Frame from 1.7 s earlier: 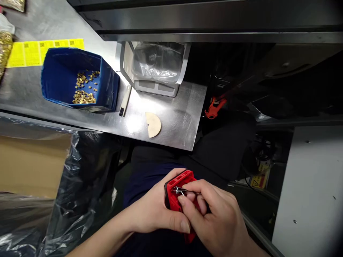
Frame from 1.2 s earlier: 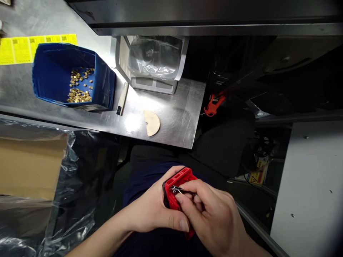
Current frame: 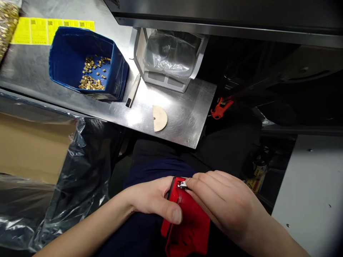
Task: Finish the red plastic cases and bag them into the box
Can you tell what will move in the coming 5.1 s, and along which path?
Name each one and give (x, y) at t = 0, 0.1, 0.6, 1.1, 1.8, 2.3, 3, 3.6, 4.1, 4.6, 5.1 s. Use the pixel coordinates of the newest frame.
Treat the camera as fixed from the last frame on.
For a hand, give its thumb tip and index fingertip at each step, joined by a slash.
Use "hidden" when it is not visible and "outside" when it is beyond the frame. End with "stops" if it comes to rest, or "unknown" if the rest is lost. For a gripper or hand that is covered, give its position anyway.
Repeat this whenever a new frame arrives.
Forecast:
red and black plastic case: (186, 218) (186, 219) (187, 219) (188, 220) (190, 215) (186, 194) (186, 192) (163, 207) (166, 187) (172, 187) (183, 200)
metal nail clipper: (184, 185) (184, 186) (193, 189) (187, 188) (200, 175) (186, 192) (190, 188) (184, 121) (185, 115) stops
left hand: (186, 226)/(198, 225) (185, 226)/(196, 224) (186, 223)/(200, 224) (189, 221)/(200, 229) (190, 221)/(205, 211) (195, 245)/(199, 174) (193, 221)/(197, 172) (130, 232)/(185, 171) (141, 198)/(178, 159) (149, 193)/(183, 161) (164, 221)/(196, 179)
right hand: (196, 196)/(187, 192) (199, 197)/(189, 193) (203, 200)/(197, 190) (200, 196)/(191, 195) (206, 186)/(202, 179) (186, 199)/(185, 198) (191, 192)/(190, 199) (182, 124)/(186, 124) (183, 121)/(190, 114) (191, 158)/(187, 163) (199, 165)/(177, 159)

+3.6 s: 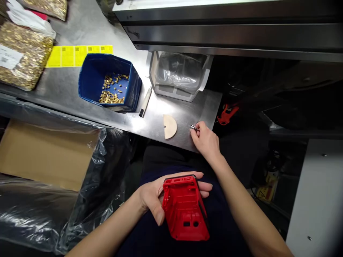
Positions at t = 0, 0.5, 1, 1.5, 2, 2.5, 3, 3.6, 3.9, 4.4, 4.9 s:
red and black plastic case: (184, 208) (184, 190) (189, 190) (201, 202) (197, 194) (192, 185) (192, 183) (190, 179) stops
metal nail clipper: (194, 128) (195, 122) stops
left hand: (159, 229)/(200, 175) (165, 200)/(192, 164) (170, 195)/(197, 166) (187, 221)/(211, 183) (183, 197)/(206, 171) (181, 183)/(201, 165) (183, 169)/(195, 172) (182, 169)/(190, 166) (183, 169)/(189, 166) (185, 168)/(191, 167) (190, 175)/(192, 169)
right hand: (192, 130)/(195, 130) (192, 128)/(199, 121) (205, 163)/(201, 167) (215, 169)/(193, 164) (231, 162)/(222, 163) (194, 216)/(186, 209) (193, 209)/(193, 209) (205, 202)/(201, 214) (205, 200)/(200, 212) (205, 192)/(201, 191) (198, 200)/(193, 205)

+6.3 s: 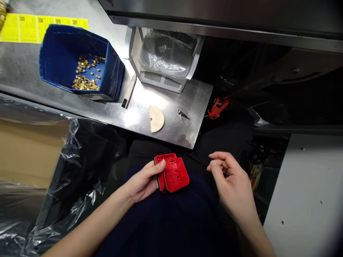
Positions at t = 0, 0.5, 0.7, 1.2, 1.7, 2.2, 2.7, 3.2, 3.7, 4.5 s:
red and black plastic case: (173, 173) (168, 169) (165, 169) (164, 171) (166, 170) (173, 161) (181, 171) (182, 162) (186, 161) (187, 168)
left hand: (166, 162)/(174, 161) (159, 155)/(172, 158) (158, 155)/(171, 159) (158, 157)/(170, 160) (158, 153)/(172, 159) (159, 169)/(166, 142) (165, 170)/(172, 148) (171, 145)/(176, 137) (179, 149)/(185, 141) (195, 205)/(190, 146)
right hand: (211, 164)/(209, 158) (191, 175)/(179, 170) (185, 178)/(178, 177) (180, 181)/(177, 183) (177, 180)/(173, 169) (198, 164)/(187, 168) (202, 172)/(191, 178) (195, 184)/(185, 178) (191, 173)/(184, 169) (193, 177)/(187, 177)

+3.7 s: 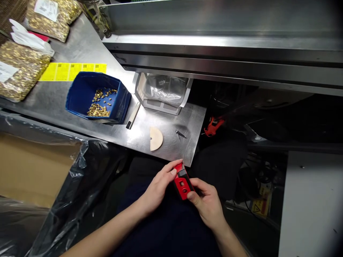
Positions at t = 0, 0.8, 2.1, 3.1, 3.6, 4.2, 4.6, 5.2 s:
red and black plastic case: (183, 181) (183, 188) (178, 193) (184, 177) (169, 175) (132, 195) (142, 194) (154, 223)
beige half-round pad: (156, 138) (156, 138) (156, 138) (156, 138) (156, 138) (154, 138) (166, 152) (167, 239)
left hand: (175, 169)/(182, 161) (189, 228)/(185, 166) (177, 173)/(185, 171) (168, 163)/(176, 166) (146, 167)/(166, 151) (112, 175)/(143, 167) (133, 173)/(153, 170) (155, 180)/(174, 190)
right hand: (186, 194)/(181, 189) (188, 197)/(184, 197) (179, 196)/(177, 199) (198, 178)/(191, 179) (184, 179)/(177, 170) (150, 145)/(159, 134) (162, 157)/(163, 153) (169, 241)/(174, 246)

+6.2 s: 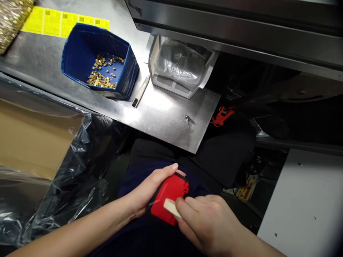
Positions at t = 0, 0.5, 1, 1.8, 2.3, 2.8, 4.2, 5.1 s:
red and black plastic case: (169, 199) (161, 199) (161, 197) (163, 197) (163, 194) (163, 193) (161, 193) (166, 198)
beige half-round pad: (173, 208) (180, 206) (179, 202) (181, 194) (173, 190) (168, 197) (172, 192) (174, 204)
left hand: (176, 163)/(183, 177) (173, 162)/(182, 175) (173, 162)/(181, 175) (173, 163)/(180, 178) (171, 160)/(179, 177) (169, 161)/(176, 175) (169, 160)/(177, 174) (173, 162)/(180, 177)
right hand: (182, 213)/(182, 219) (181, 206)/(186, 215) (183, 205)/(183, 212) (184, 203)/(187, 210) (178, 200)/(181, 205) (175, 201)/(180, 207) (177, 201)/(182, 208) (180, 204)/(184, 211)

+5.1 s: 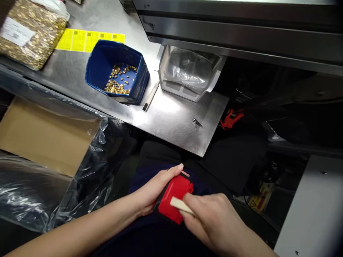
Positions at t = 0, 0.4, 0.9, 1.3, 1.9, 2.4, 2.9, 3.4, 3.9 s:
red and black plastic case: (175, 198) (176, 196) (142, 164) (148, 162) (152, 167) (152, 167) (159, 175) (159, 160) (188, 151)
beige half-round pad: (182, 206) (184, 174) (171, 123) stops
orange air blow gun: (232, 119) (232, 119) (225, 122) (222, 124) (191, 172) (181, 178) (205, 169) (227, 120) (231, 117)
left hand: (181, 163)/(188, 178) (184, 160)/(189, 177) (138, 145)/(151, 144) (143, 145)/(152, 143) (147, 160)/(153, 147) (155, 178)/(155, 149) (156, 186)/(174, 157) (157, 152)/(158, 141) (188, 140)/(186, 137)
right hand: (188, 206)/(192, 212) (191, 183)/(192, 185) (225, 117)/(225, 113) (229, 120)/(221, 116) (199, 177)/(198, 169) (190, 184)/(193, 180) (208, 180)/(214, 177) (233, 120)/(225, 115) (243, 127)/(239, 115)

